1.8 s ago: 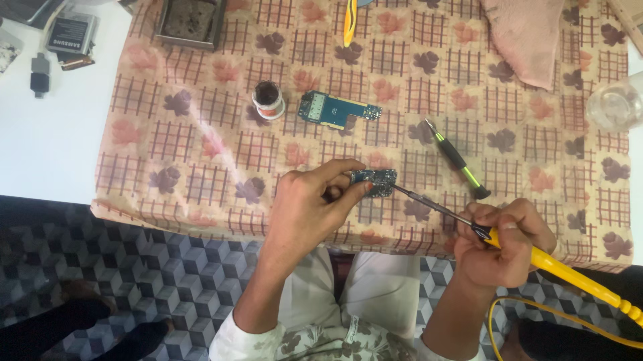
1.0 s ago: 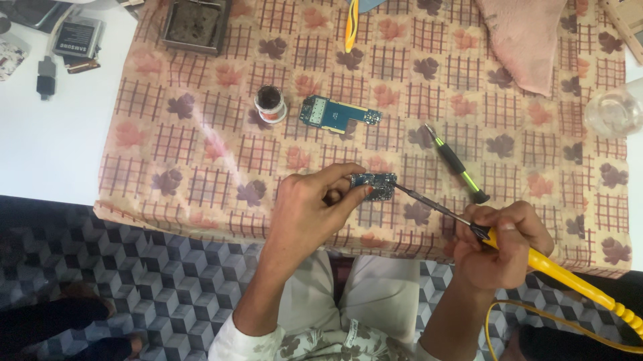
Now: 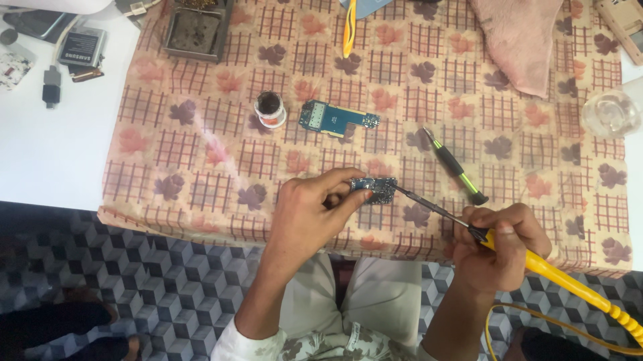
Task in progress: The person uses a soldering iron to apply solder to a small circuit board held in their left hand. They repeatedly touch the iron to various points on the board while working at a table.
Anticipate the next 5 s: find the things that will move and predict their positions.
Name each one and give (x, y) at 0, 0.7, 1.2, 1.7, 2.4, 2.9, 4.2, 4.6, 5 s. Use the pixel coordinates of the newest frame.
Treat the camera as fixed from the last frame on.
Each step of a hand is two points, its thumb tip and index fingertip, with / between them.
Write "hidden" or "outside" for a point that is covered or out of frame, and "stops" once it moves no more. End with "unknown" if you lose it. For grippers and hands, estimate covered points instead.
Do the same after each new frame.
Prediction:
yellow soldering iron: (492, 240) (484, 254) (487, 211) (459, 218) (425, 232) (419, 233) (420, 232) (418, 228) (462, 210)
small dark circuit board: (373, 189) (369, 188) (369, 211) (349, 183) (350, 169) (354, 173) (358, 175) stops
black and green screwdriver: (454, 165) (454, 165) (466, 176) (434, 189) (396, 198) (394, 199) (397, 198) (396, 191) (446, 171)
left hand: (365, 195)/(361, 174) (366, 203)/(366, 174) (369, 192)/(370, 178) (360, 187)/(359, 163) (350, 176)/(343, 156) (353, 175)/(351, 158) stops
right hand: (509, 227)/(484, 233) (495, 240)/(480, 223) (466, 180)/(479, 180) (431, 193)/(443, 180) (403, 210)/(407, 192) (399, 210)/(400, 194) (401, 209)/(402, 193) (405, 204)/(405, 188) (448, 185)/(455, 173)

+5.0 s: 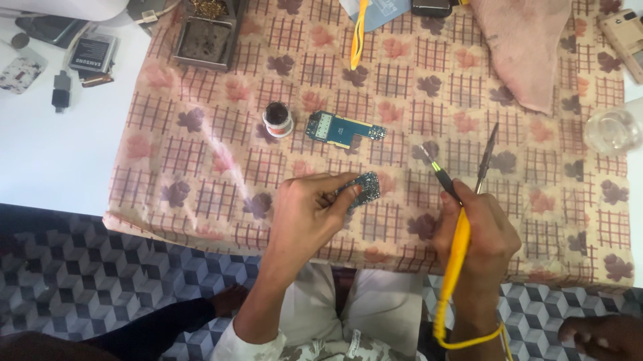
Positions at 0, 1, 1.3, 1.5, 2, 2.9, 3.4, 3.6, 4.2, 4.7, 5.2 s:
yellow soldering iron: (464, 223) (478, 245) (474, 247) (470, 247) (444, 285) (456, 284) (461, 280) (459, 280) (426, 272) (486, 278) (475, 257)
black and green screwdriver: (448, 183) (457, 171) stops
left hand: (356, 187)/(356, 172) (365, 200)/(362, 180) (365, 199)/(364, 179) (365, 199)/(365, 178) (361, 194)/(362, 177) (355, 192)/(357, 176) (358, 193)/(360, 175) (359, 194)/(360, 175) (358, 196)/(362, 181) (361, 197)/(362, 180) (362, 207)/(360, 180)
right hand: (450, 197)/(457, 186) (505, 230)/(458, 224) (485, 229)/(454, 228) (479, 230)/(453, 227) (432, 246)/(425, 242) (442, 253)/(427, 250) (436, 262)/(426, 253) (435, 260)/(424, 253) (404, 233)/(410, 235) (471, 254)/(450, 258) (498, 254)/(467, 235)

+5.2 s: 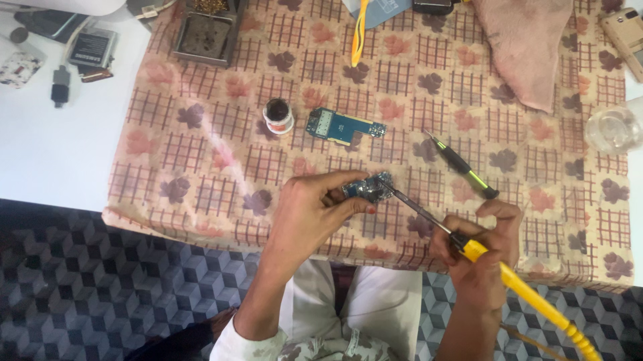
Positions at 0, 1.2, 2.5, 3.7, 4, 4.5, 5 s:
yellow soldering iron: (478, 253) (496, 229) (523, 231) (516, 237) (517, 233) (512, 233) (510, 235)
small dark circuit board: (369, 188) (365, 184) hidden (382, 162) (375, 169) stops
left hand: (365, 203)/(363, 175) (360, 195)/(353, 163) (383, 187)/(396, 153) (373, 172)/(361, 177) (373, 171)/(331, 164) (372, 176)/(354, 146) (370, 175)/(366, 154)
right hand: (502, 250)/(470, 231) (497, 227)/(477, 218) (522, 221)/(507, 227) (524, 240)/(507, 242) (522, 242)/(501, 229) (523, 239)/(498, 225) (519, 238)/(495, 228)

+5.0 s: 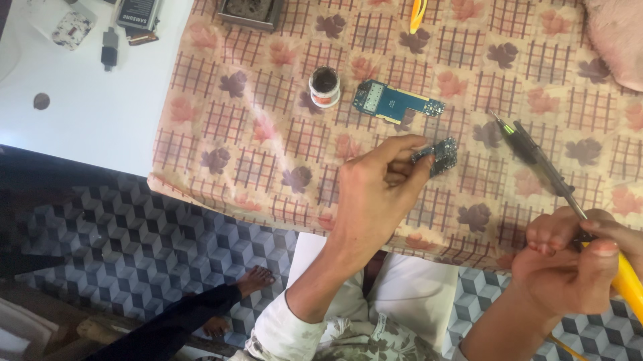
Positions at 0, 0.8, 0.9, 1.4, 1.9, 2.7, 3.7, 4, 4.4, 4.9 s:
yellow soldering iron: (598, 245) (461, 217) (461, 217) (475, 219) (442, 279) (439, 266) (416, 253) (446, 270) (567, 236) (575, 238)
small dark circuit board: (436, 156) (440, 155) (440, 154) (442, 153) (444, 155) (443, 156) (443, 153) (437, 160) (429, 167) (438, 173)
left hand: (426, 163)/(424, 138) (433, 169)/(426, 143) (431, 167)/(423, 146) (435, 167)/(425, 145) (436, 167)/(430, 141) (437, 166)/(429, 145) (431, 169)/(430, 147) (426, 173)/(424, 152) (416, 159)/(417, 138) (427, 173)/(426, 155)
right hand: (612, 251)/(577, 233) (387, 203)/(447, 184) (386, 201)/(448, 186) (399, 205)/(464, 186) (422, 293)/(414, 245) (407, 269)/(408, 237) (360, 270)/(389, 248) (386, 270)/(417, 256) (630, 234)/(550, 221) (574, 230)/(567, 224)

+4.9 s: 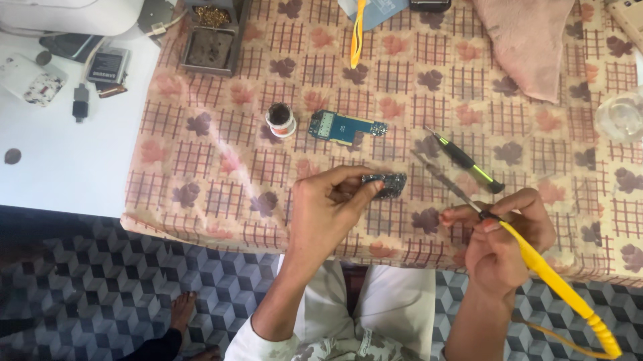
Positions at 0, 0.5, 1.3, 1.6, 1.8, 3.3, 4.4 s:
yellow soldering iron: (502, 227) (499, 240) (499, 243) (492, 254) (486, 256) (514, 243) (513, 244)
small dark circuit board: (385, 185) (375, 176) (381, 177) (381, 183) (379, 186) (386, 186) (386, 188)
right hand: (500, 220)/(495, 215) (510, 217)/(475, 230) (491, 223)/(471, 229) (480, 237)/(475, 226) (471, 241)/(465, 235) (501, 225)/(493, 231) (493, 219)/(489, 229)

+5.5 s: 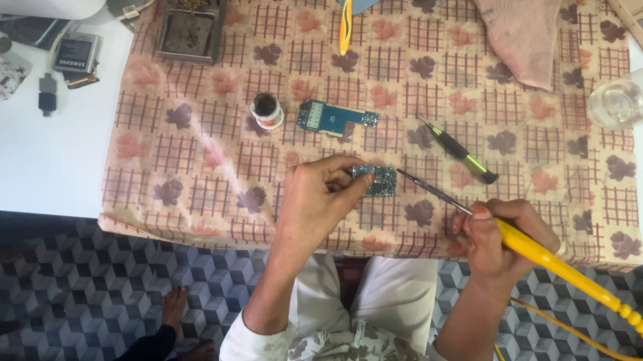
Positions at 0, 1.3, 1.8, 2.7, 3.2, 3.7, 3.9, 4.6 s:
yellow soldering iron: (504, 233) (496, 239) (512, 230) (530, 221) (523, 219) (521, 219) (520, 218) (518, 214)
small dark circuit board: (375, 180) (375, 182) (375, 189) (373, 195) stops
left hand: (367, 179)/(363, 165) (364, 177)/(363, 166) (367, 185)/(364, 173) (367, 188)/(358, 182) stops
right hand: (484, 206)/(480, 216) (475, 217)/(477, 228) (496, 213)/(490, 223) (518, 202)/(515, 211) (507, 205)/(500, 210) (509, 205)/(500, 212) (507, 205)/(499, 210) (503, 193)/(506, 214)

